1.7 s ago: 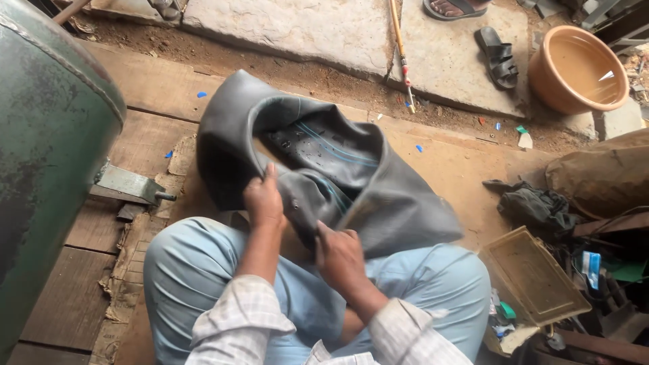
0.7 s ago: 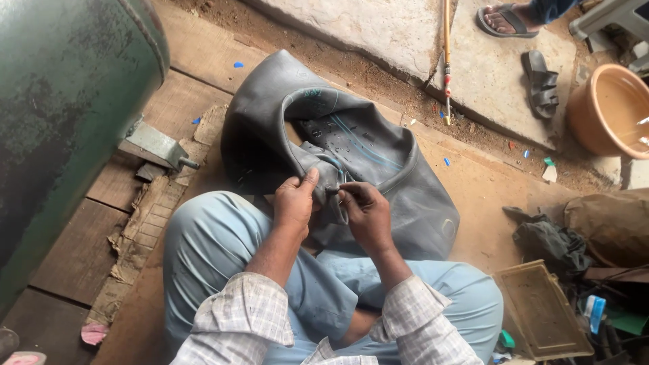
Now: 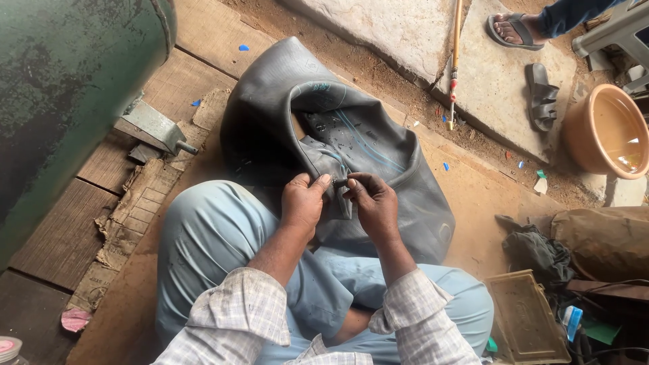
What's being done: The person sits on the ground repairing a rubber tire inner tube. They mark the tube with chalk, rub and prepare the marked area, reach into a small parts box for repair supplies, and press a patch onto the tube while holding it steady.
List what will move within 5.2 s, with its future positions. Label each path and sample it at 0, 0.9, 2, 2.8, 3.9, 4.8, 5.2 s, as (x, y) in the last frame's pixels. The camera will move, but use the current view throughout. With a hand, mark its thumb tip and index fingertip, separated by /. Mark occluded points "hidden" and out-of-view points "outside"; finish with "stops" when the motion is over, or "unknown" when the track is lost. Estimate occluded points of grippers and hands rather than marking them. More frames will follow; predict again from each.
black rubber inner tube: (335, 154) (337, 153) (365, 164) (361, 153) (402, 160) hidden hidden
white glue tube with red cap: hidden hidden hidden hidden (487, 325) (533, 335) (490, 341)
left hand: (328, 175)/(327, 187) (325, 171)/(323, 190) (348, 136)/(336, 138) (342, 134)/(327, 135) (357, 138)/(356, 126) unknown
right hand: (351, 181)/(348, 177) (346, 184)/(346, 179) (350, 234)/(350, 220) (345, 227)/(344, 216) (532, 350)/(529, 348) (540, 360)/(552, 358) (507, 358)/(513, 350)

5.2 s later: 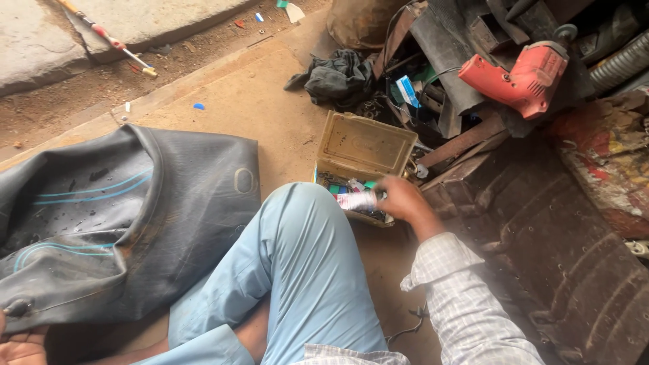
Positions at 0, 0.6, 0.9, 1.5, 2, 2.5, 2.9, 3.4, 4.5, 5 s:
black rubber inner tube: hidden (99, 236) (95, 236) (17, 305) outside outside outside outside outside outside
thin metal valve tool: hidden hidden (354, 160) (89, 303) (53, 331) (44, 338) (48, 333) (42, 353) (45, 341) (53, 324)
right hand: (376, 196)/(374, 185) (340, 191)/(344, 185) (354, 170)/(355, 163) (95, 299)/(83, 298) (47, 339)/(34, 334) (25, 354)/(15, 346) (35, 344)/(26, 339) (29, 362)/(9, 360) (35, 352)/(21, 348) (47, 334)/(34, 330)

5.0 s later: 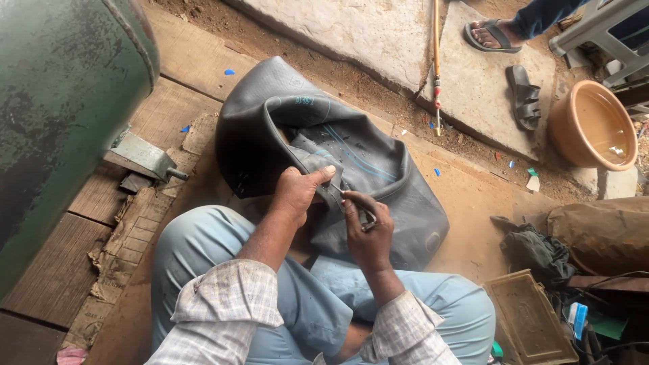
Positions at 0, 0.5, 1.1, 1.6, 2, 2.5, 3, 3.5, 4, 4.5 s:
thin metal valve tool: (356, 203) (363, 197) (370, 185) (372, 189) (357, 200) (352, 206) (349, 209) (367, 197) (355, 201) (351, 210)
right hand: (347, 203)/(346, 194) (358, 196)/(354, 190) (366, 185)/(362, 181) (367, 189)/(361, 184) (342, 198)/(340, 191) (338, 202)/(337, 194) (335, 203)/(335, 194) (360, 195)/(356, 190) (346, 200)/(343, 193) (335, 202)/(335, 195)

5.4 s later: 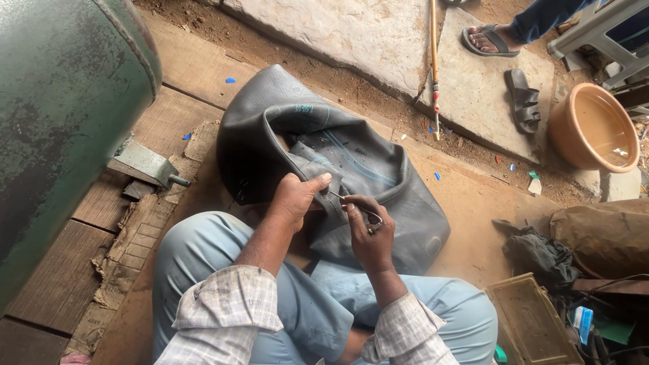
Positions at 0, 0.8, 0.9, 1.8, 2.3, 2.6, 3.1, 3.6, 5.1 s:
black rubber inner tube: (332, 169) (337, 166) (345, 160) (347, 130) (338, 160) (333, 167) (341, 164) (344, 168) (327, 149)
thin metal valve tool: (358, 208) (413, 209) (433, 215) (443, 204) (431, 209) (453, 218) (470, 242) (409, 193) (340, 176)
left hand: (327, 176)/(319, 179) (314, 160)/(319, 172) (320, 152)/(326, 163) (321, 143)/(334, 152) (308, 149)/(314, 164) (303, 154)/(308, 171) (304, 154)/(308, 165) (301, 157)/(306, 170) (274, 132)/(252, 130)
right hand: (350, 205)/(346, 198) (415, 210)/(407, 202) (435, 217)/(427, 209) (448, 203)/(440, 196) (440, 209)/(427, 206) (463, 219)/(450, 213) (469, 231)/(464, 223) (410, 196)/(405, 187) (342, 178)/(343, 184)

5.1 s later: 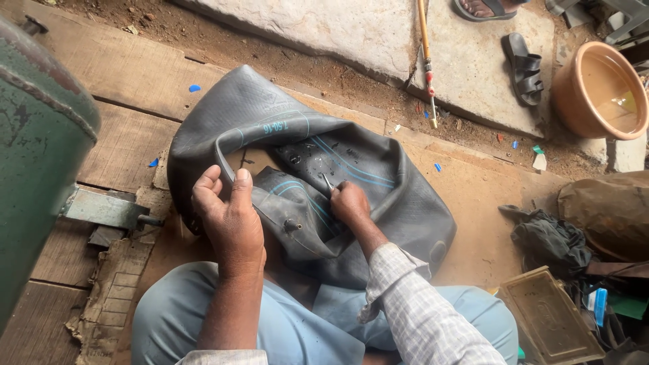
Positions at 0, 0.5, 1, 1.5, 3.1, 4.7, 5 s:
black rubber inner tube: (309, 180) (309, 183) (305, 179) (307, 180) (307, 184) hidden (325, 196)
yellowish plastic parts box with hinged lid: (542, 320) (542, 320) (542, 320) (542, 320) (542, 320) (491, 308) (518, 317)
thin metal valve tool: (330, 186) (328, 186) (362, 174) (344, 179) (323, 194) hidden hidden
right hand: (332, 189)/(334, 193) (329, 190)/(332, 195) (363, 183)/(361, 182) (353, 184)/(354, 182) (334, 203)/(336, 203) (487, 340)/(541, 330) (502, 273)/(533, 265)

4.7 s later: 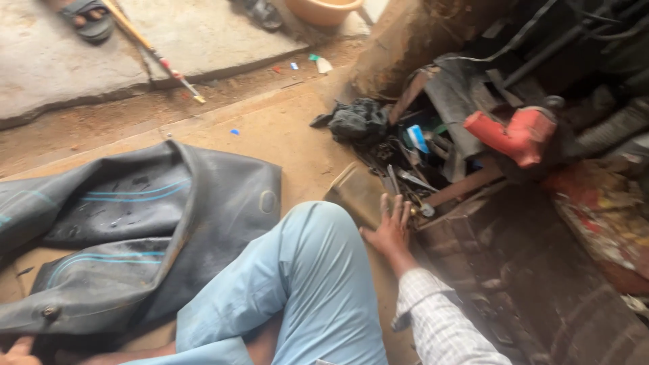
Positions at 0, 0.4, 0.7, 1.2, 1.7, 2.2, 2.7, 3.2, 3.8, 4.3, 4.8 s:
black rubber inner tube: hidden (119, 252) (99, 262) (14, 308) (3, 313) outside (2, 319) outside (21, 304) (29, 293) (43, 282)
yellowish plastic parts box with hinged lid: (363, 201) (377, 193) (369, 181) stops
right hand: (361, 231)/(385, 191) (322, 178)/(341, 152) (211, 226)/(204, 212) (50, 324)/(49, 311) (48, 315)/(51, 307) (38, 329)/(44, 320) (54, 308)/(55, 301) (43, 337)/(28, 334) (100, 275)/(105, 272) (156, 252)/(157, 249) (154, 250)/(155, 248)

